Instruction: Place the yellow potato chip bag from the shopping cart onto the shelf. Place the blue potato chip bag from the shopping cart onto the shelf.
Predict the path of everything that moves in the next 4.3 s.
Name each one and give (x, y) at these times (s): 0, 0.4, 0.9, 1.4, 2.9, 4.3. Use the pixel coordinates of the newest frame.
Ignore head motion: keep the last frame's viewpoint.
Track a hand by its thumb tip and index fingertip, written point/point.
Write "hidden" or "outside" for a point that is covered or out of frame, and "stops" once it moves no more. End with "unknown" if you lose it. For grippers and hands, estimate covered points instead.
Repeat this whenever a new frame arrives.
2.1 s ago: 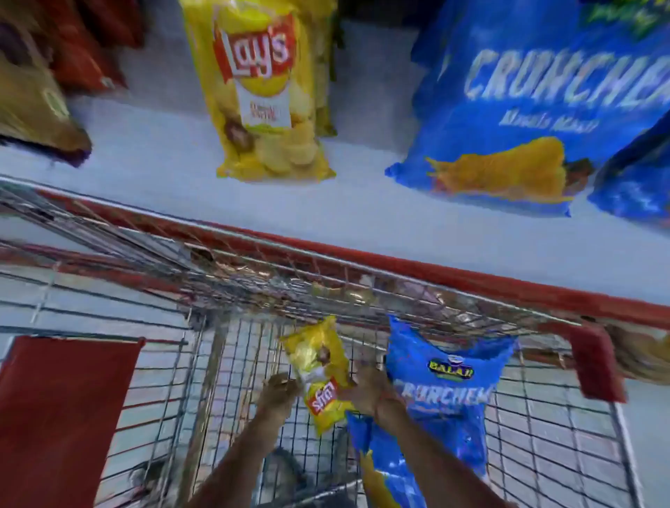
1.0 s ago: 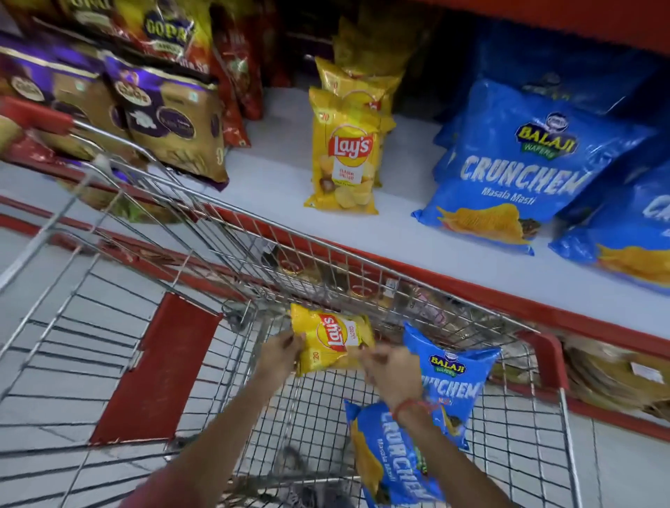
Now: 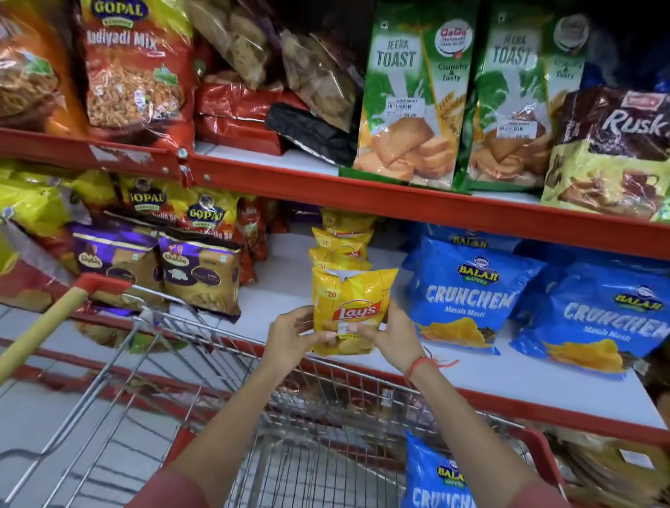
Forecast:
blue Balaji Crunchem chip bag: (440, 484) (440, 484) (440, 484) (456, 501) (514, 387) (492, 335)
left hand: (334, 340)/(328, 316) (346, 347)/(337, 323) (371, 400)/(360, 393) (419, 437)/(412, 443) (445, 306)/(450, 303) (438, 301)/(427, 291)
right hand: (349, 328)/(363, 303) (356, 331)/(372, 301) (457, 400)/(459, 400) (488, 455)/(501, 472) (615, 349)/(635, 354) (582, 328)/(595, 316)

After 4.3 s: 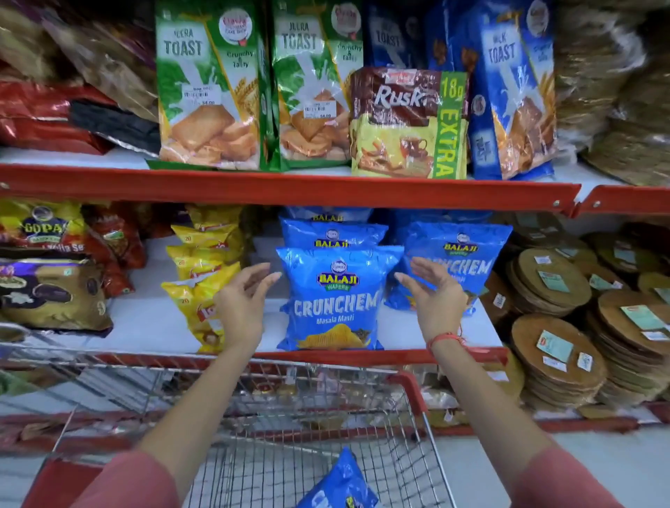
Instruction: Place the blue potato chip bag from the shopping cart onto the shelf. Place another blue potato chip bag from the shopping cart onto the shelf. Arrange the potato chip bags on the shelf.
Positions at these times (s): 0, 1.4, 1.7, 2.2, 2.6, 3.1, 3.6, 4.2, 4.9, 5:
blue Balaji Crunchem chip bag: (340, 487) outside outside (318, 459) (415, 372) (495, 287) (484, 303) stops
left hand: (276, 273)/(269, 266) (287, 489)/(288, 483) (249, 503)/(249, 493) (250, 432)/(245, 429) (346, 328)/(334, 324) (449, 248)/(445, 247) (453, 274)/(449, 274) (364, 316)/(360, 315) (145, 314)/(201, 308) (130, 310)/(200, 314)
right hand: (398, 275)/(411, 263) outside (359, 493)/(357, 495) (387, 424)/(388, 430) (507, 321)/(504, 325) (574, 236)/(571, 236) (541, 248)/(539, 248) (408, 283)/(402, 282) (248, 287)/(232, 306) (231, 294)/(221, 312)

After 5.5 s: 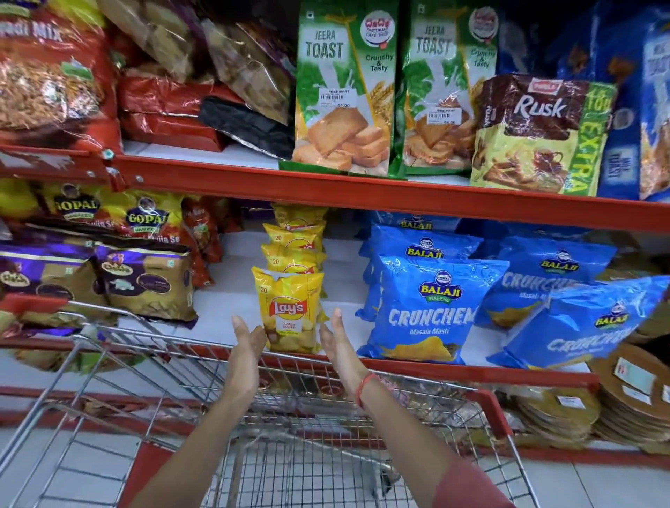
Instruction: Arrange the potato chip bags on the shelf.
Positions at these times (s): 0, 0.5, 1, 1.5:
left hand: (234, 319)/(276, 320) (347, 325)/(364, 329) (377, 314)/(394, 319) (404, 336)/(425, 348)
right hand: (328, 309)/(314, 334) (498, 328)/(467, 330) (491, 318)/(446, 314) (567, 336)/(513, 339)

